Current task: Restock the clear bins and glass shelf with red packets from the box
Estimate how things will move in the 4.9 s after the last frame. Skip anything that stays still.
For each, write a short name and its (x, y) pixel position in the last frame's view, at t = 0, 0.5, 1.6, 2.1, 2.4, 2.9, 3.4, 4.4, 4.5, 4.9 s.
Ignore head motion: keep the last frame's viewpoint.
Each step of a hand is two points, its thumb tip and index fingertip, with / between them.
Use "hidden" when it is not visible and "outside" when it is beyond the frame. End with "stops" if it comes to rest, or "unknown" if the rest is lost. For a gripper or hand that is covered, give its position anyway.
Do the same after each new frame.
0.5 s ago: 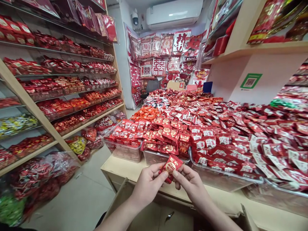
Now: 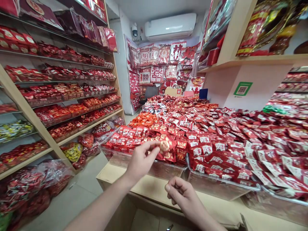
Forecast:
red candy packet with gold emblem: (165, 146) (167, 128) hidden hidden hidden hidden hidden hidden hidden hidden
bunch of red candy packets: hidden hidden hidden hidden hidden (150, 209) (158, 208) (156, 212) stops
red candy packet with gold emblem: hidden hidden hidden hidden hidden (159, 190) (168, 182) (187, 151) (191, 128) (182, 122)
left hand: (159, 148)/(161, 144) (166, 127)/(166, 126) unknown
right hand: (166, 184)/(169, 192) (164, 186)/(168, 194) (165, 194)/(168, 201) (165, 195)/(168, 202) (163, 198)/(166, 204) (163, 202)/(162, 197) (174, 177)/(174, 183) (188, 153)/(190, 150) (194, 130)/(195, 128) (183, 120)/(186, 121)

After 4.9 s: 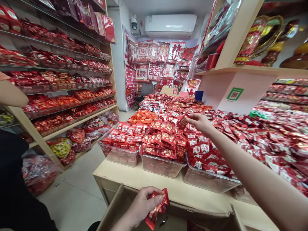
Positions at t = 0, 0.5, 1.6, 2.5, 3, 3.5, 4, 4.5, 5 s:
bunch of red candy packets: (157, 207) (157, 210) (162, 213) (156, 217) (157, 218) (156, 218) (152, 210) (152, 195) (154, 181)
red candy packet with gold emblem: (183, 122) (170, 141) (187, 145) (180, 132) (180, 132) hidden hidden hidden hidden
red candy packet with gold emblem: hidden hidden hidden hidden hidden (169, 121) (154, 173) (146, 175) (143, 168)
left hand: (163, 197)/(163, 195) (163, 201)/(164, 198) (164, 203)/(165, 204) (162, 205)/(164, 207) (163, 205)/(165, 207) (162, 206)/(165, 207) (154, 197)/(156, 180) (151, 180)/(153, 174) (148, 171)/(150, 167)
right hand: (185, 119)/(187, 121) (174, 137)/(175, 141) (190, 143)/(189, 136) (180, 130)/(179, 126) (179, 130)/(179, 125) (169, 122)/(168, 117) (155, 167)/(153, 160) (155, 198)/(159, 180) (157, 190)/(158, 175)

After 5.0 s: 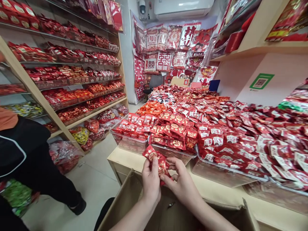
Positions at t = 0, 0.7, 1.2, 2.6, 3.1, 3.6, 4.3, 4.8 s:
bunch of red candy packets: (162, 167) (156, 169) (157, 168) (160, 179) (161, 179) (162, 178) (161, 176) (168, 183)
red candy packet with gold emblem: (151, 155) (148, 153) (150, 156) (155, 160) (157, 161) (157, 161) (158, 160) (172, 167)
red candy packet with gold emblem: hidden (167, 165) (165, 168) (172, 155) (176, 143) stops
left hand: (156, 157)/(157, 154) (152, 158)/(155, 156) (154, 161)/(157, 162) (158, 165)/(165, 168) (160, 166)/(165, 172) (160, 166)/(165, 171) (160, 166)/(165, 169) (168, 174)/(172, 179)
right hand: (164, 174)/(165, 162) (172, 169)/(172, 167) (167, 170)/(173, 158) (178, 161)/(174, 154) (181, 147)/(178, 145) (179, 147)/(179, 144) (176, 153)/(176, 146) (170, 168)/(174, 171)

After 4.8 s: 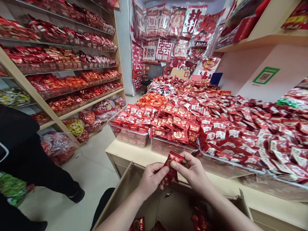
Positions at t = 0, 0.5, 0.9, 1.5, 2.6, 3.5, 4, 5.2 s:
bunch of red candy packets: (169, 176) (164, 173) (165, 174) (163, 174) (165, 173) (163, 176) (167, 175) hidden
red candy packet with gold emblem: (174, 161) (172, 160) (172, 160) (175, 159) (179, 105) (182, 158) (167, 158) (157, 131)
left hand: (169, 168)/(173, 173) (162, 163)/(165, 163) (164, 163)/(167, 166) (163, 164)/(163, 160) (164, 169)/(165, 163) (162, 162)/(163, 164) (163, 160)/(166, 168) (158, 130)/(154, 125)
right hand: (173, 163)/(176, 165) (178, 157)/(177, 164) (179, 156)/(178, 164) (180, 160)/(179, 152) (179, 100)/(182, 101) (189, 156)/(189, 157) (176, 166)/(180, 158) (179, 170)/(180, 159)

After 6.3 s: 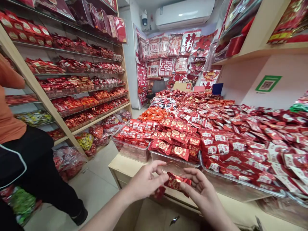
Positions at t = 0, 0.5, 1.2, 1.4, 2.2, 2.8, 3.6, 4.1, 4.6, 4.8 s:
red candy packet with gold emblem: (177, 183) (180, 180) (165, 175) (171, 178) (166, 158) (169, 130) (178, 124) hidden hidden hidden
red candy packet with gold emblem: (159, 192) (172, 196) (170, 186) (175, 191) (192, 183) (185, 184) (184, 183) (187, 174) (184, 180) (180, 179)
left hand: (167, 171)/(167, 163) (176, 173)/(180, 184) (168, 177)/(170, 177) (171, 179)/(173, 177) (167, 158)/(160, 147) (170, 136)/(167, 127) (178, 119)/(176, 116) (173, 143)/(177, 136) (186, 183)/(184, 172) (181, 180)/(175, 166)
right hand: (182, 182)/(184, 171) (190, 173)/(190, 179) (176, 189)/(178, 181) (170, 194)/(169, 181) (195, 179)/(197, 176) (188, 180)/(189, 181) (185, 177)/(188, 179) (192, 172)/(192, 175) (189, 176)/(190, 178) (184, 181)/(184, 174)

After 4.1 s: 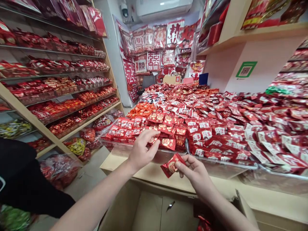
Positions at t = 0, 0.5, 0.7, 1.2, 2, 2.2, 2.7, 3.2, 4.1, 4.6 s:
red candy packet with gold emblem: (173, 166) (171, 171) (167, 171) (160, 171) (157, 117) (159, 116) (165, 118) hidden hidden hidden
red candy packet with gold emblem: hidden hidden hidden hidden hidden hidden hidden hidden (168, 121) (155, 112)
left hand: (157, 138)/(161, 131) (172, 174)/(170, 164) (167, 172)/(162, 160) (160, 172)/(153, 162) (156, 114)/(153, 105) (162, 112)/(160, 106) (165, 111)/(166, 110) (177, 124)/(176, 117) (163, 117)/(169, 111) (156, 114)/(156, 108)
right hand: (176, 163)/(177, 166) (174, 167)/(176, 169) (170, 173)/(171, 166) (166, 186)/(165, 170) (171, 179)/(166, 178) (172, 177)/(168, 177) (173, 174)/(169, 175) (173, 173)/(170, 174) (182, 121)/(182, 123) (164, 107)/(164, 110)

